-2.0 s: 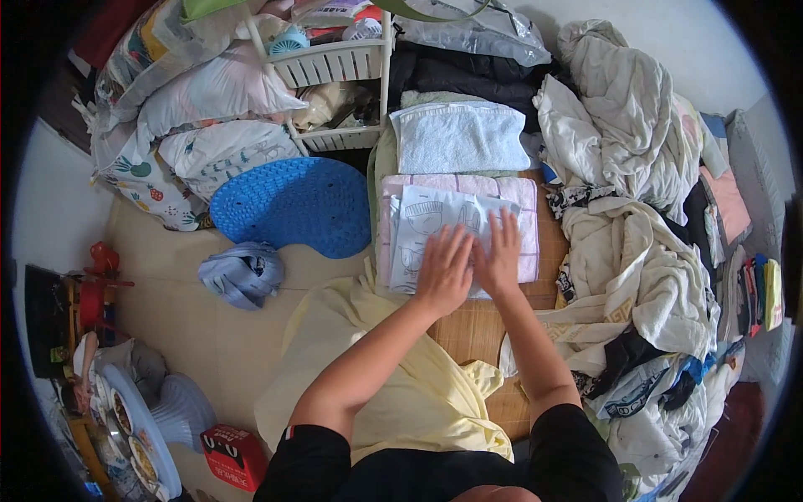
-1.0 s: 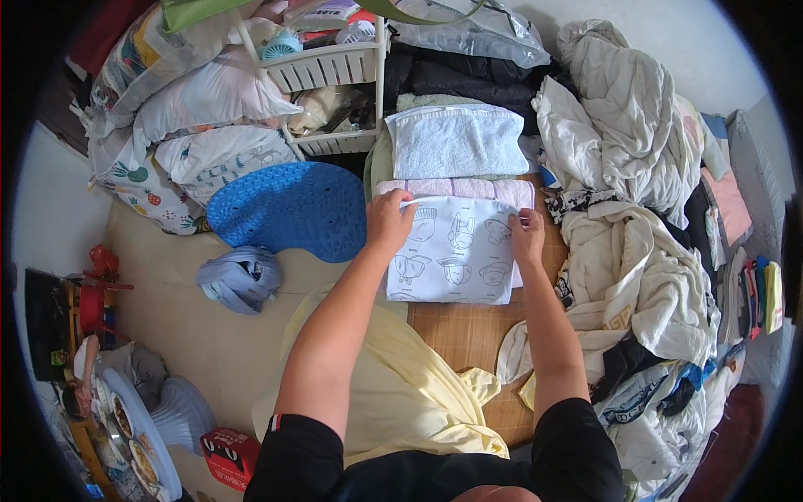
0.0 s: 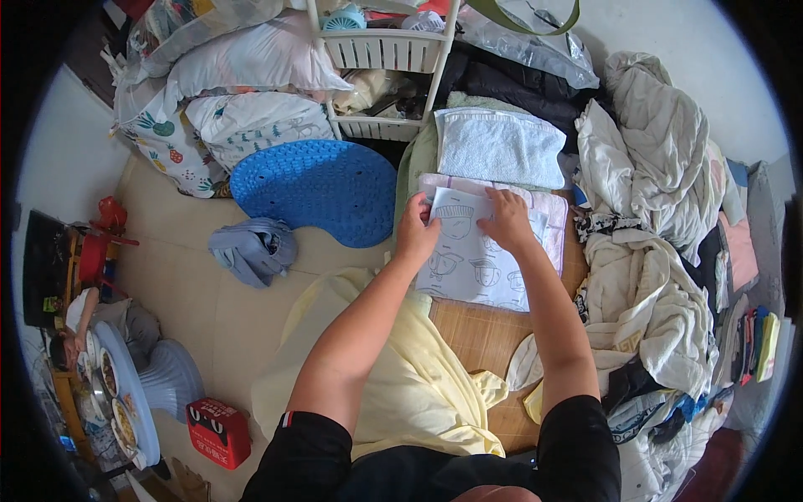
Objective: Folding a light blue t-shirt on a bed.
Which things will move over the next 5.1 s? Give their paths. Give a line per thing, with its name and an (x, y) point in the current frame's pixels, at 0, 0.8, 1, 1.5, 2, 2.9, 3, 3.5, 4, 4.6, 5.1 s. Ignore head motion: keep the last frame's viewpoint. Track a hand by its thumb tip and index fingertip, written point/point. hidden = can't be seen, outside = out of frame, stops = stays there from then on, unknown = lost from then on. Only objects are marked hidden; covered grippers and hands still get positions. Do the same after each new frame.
light blue printed t-shirt: (478, 251) (474, 286) stops
left hand: (438, 222)/(423, 195) (419, 385)/(432, 372) (422, 391)/(427, 378) (457, 330)/(457, 309) (452, 330)/(455, 309) (445, 250)/(444, 226) (446, 252)/(446, 238) (479, 320)/(481, 314) (480, 326)/(480, 319) (476, 312)/(477, 304) (440, 216)/(437, 206)
right hand: (487, 216)/(494, 191) (470, 388)/(467, 380) (465, 383)/(462, 373) (436, 203)/(444, 198) (450, 205)/(456, 202) (484, 235)/(488, 227) (489, 242)/(493, 232) (507, 244)/(509, 237) (507, 240)/(512, 236) (457, 207)/(460, 201) (518, 246)/(522, 230)

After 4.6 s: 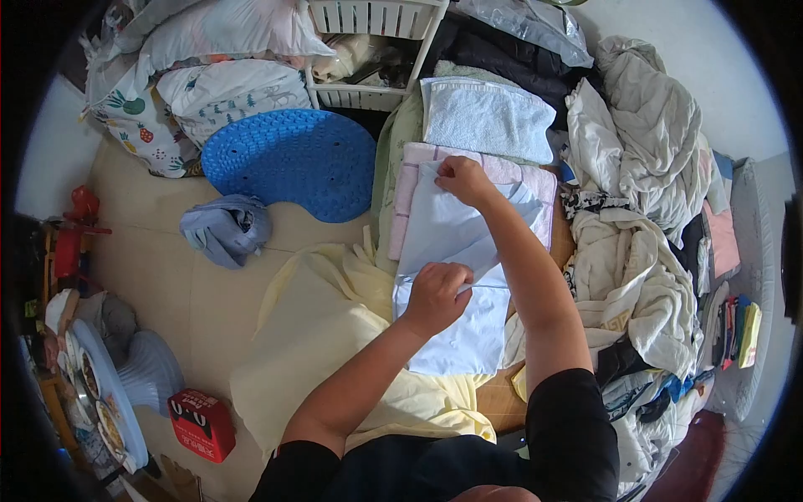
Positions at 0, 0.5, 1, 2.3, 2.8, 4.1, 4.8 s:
light blue printed t-shirt: (457, 260) (456, 264) (459, 264) (451, 329) (449, 333) (490, 217) (481, 209)
left hand: (463, 289)/(465, 280) (421, 188)/(419, 177) (422, 177)/(420, 171) (395, 364)/(404, 354) (427, 353)/(428, 314) (426, 232)/(406, 192) (464, 215)/(451, 175)
right hand: (439, 179)/(443, 173) (503, 220)/(507, 203) (518, 209)/(523, 204) (498, 371)/(494, 362) (465, 328)/(485, 300) (528, 227)/(545, 213) (489, 198)/(513, 171)

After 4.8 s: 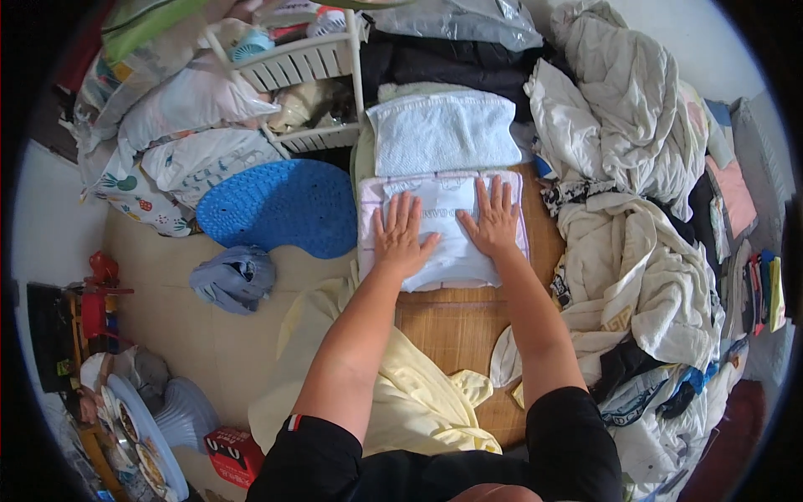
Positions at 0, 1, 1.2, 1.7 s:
left hand: (436, 239)/(416, 202) (377, 358)/(366, 339) (376, 358)/(363, 342) (370, 370)/(361, 353)
right hand: (461, 215)/(481, 182) (491, 332)/(509, 310) (488, 385)/(498, 362) (638, 338)/(650, 327)

